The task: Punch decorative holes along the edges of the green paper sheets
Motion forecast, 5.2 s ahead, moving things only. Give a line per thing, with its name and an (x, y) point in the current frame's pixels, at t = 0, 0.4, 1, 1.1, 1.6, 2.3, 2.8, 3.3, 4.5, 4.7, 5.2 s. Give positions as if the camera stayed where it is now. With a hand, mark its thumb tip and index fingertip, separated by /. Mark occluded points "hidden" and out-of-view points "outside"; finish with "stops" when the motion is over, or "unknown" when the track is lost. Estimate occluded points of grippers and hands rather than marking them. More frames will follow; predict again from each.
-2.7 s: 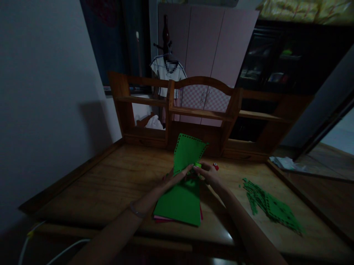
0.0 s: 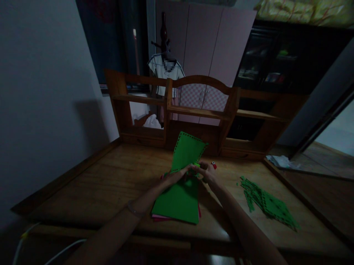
small green craft punch: (196, 166) (195, 165) (199, 162) (201, 161) (203, 160) (205, 161) (205, 162) (203, 162) stops
right hand: (193, 166)/(193, 166) (192, 167)/(192, 164) (198, 161)/(197, 161) (200, 160)/(199, 160) (210, 155)/(200, 162) (212, 154)/(201, 162) (207, 155)/(202, 163) (206, 155)/(202, 163) stops

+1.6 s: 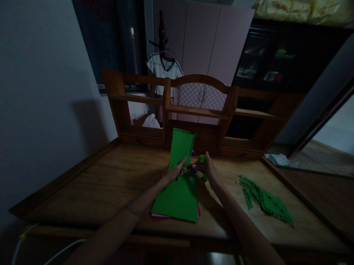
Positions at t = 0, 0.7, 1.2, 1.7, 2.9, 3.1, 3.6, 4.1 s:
right hand: (209, 154)/(199, 161) (211, 153)/(200, 161) (206, 154)/(201, 162) (204, 154)/(200, 162) (205, 156)/(201, 162) (204, 155)/(201, 162) stops

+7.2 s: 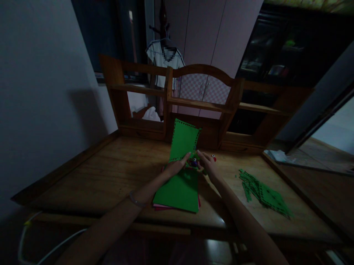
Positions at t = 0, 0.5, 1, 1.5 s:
right hand: (200, 153)/(198, 160) (198, 154)/(198, 161) (195, 156)/(197, 164) (194, 157)/(195, 162)

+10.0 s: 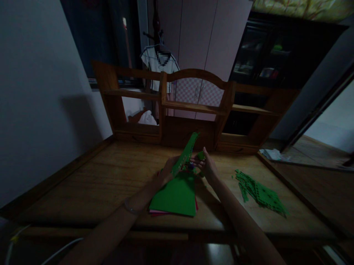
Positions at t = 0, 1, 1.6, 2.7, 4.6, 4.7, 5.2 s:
green paper sheet with punched edges: (185, 154) (186, 151) (176, 144) (173, 145) hidden (176, 146) (177, 146)
left hand: (188, 162)/(187, 163) (185, 157)/(188, 169) (186, 156)/(185, 170) (185, 156)/(181, 171) unknown

